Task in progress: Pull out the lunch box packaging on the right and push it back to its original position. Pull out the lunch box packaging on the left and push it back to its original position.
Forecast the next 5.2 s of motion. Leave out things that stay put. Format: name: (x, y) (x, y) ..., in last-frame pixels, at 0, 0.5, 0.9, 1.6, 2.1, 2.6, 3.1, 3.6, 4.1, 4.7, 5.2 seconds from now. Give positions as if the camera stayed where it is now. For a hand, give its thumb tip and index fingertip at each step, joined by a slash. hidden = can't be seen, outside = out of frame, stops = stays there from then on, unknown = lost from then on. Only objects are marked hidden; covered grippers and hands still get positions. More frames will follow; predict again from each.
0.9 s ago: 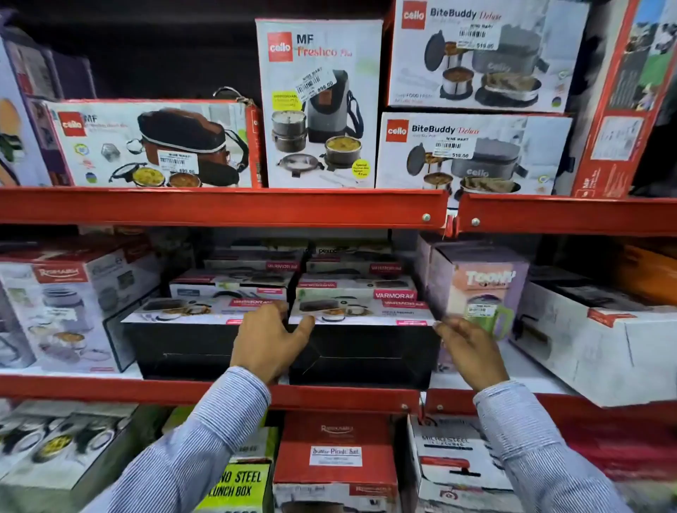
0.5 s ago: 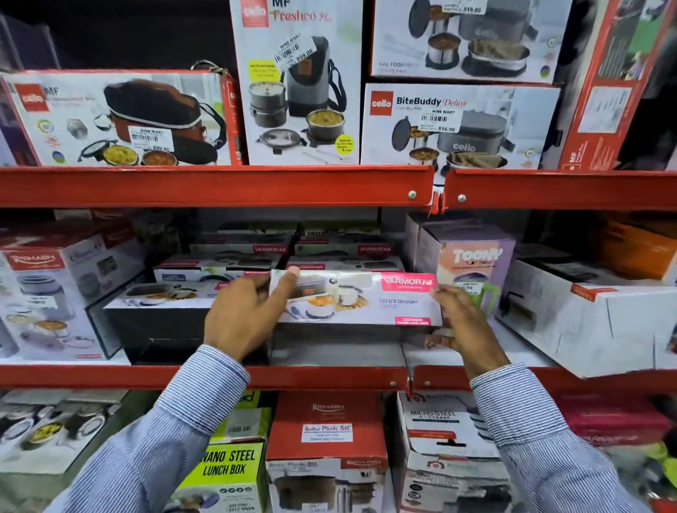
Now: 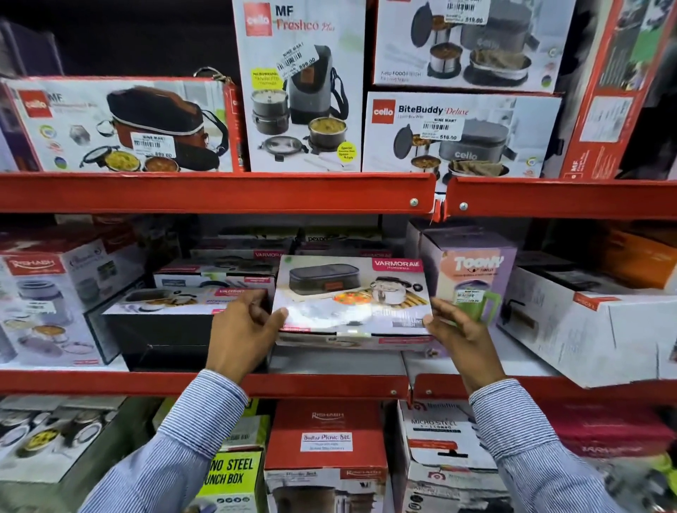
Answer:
white and pink Varmora lunch box carton: (353, 301) (354, 321) (351, 331) (351, 332) (363, 331) stops
white and pink Varmora lunch box carton: (178, 329) (178, 329) (178, 329) (178, 329) (178, 329) (161, 327) (144, 310) (176, 309) (188, 329) stops
left hand: (284, 306)/(273, 299) (300, 342)/(290, 328) (304, 357)/(288, 337) (300, 361)/(288, 346) (237, 351)/(219, 288) (122, 337)/(102, 306) (69, 281)/(109, 312) (116, 341)/(112, 308) (132, 355)/(127, 332) (136, 354)/(130, 332) (127, 353)/(124, 338)
right hand: (425, 322)/(428, 299) (418, 354)/(428, 329) (412, 366)/(420, 339) (411, 363)/(428, 340) (282, 345)/(300, 289) (231, 317)/(258, 297) (220, 297)/(242, 295) (238, 337)/(252, 326) (250, 362)/(245, 369) (254, 362)/(263, 359) (256, 366)/(266, 347)

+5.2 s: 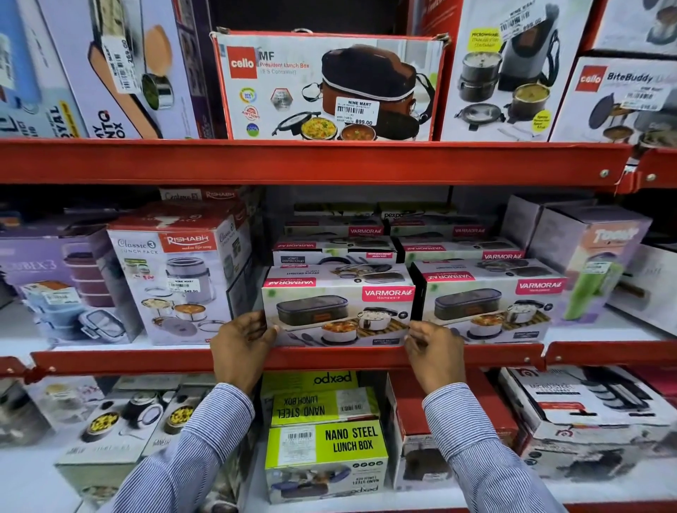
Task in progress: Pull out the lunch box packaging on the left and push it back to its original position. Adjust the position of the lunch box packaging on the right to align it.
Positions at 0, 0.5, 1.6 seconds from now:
white and pink Varmora lunch box carton: (337, 307) (337, 308) (364, 307)
left hand: (276, 329)/(267, 315) (274, 332)/(264, 316) (453, 340)/(435, 310)
right hand: (408, 339)/(409, 321) (406, 339)/(411, 323) (570, 335)/(575, 319)

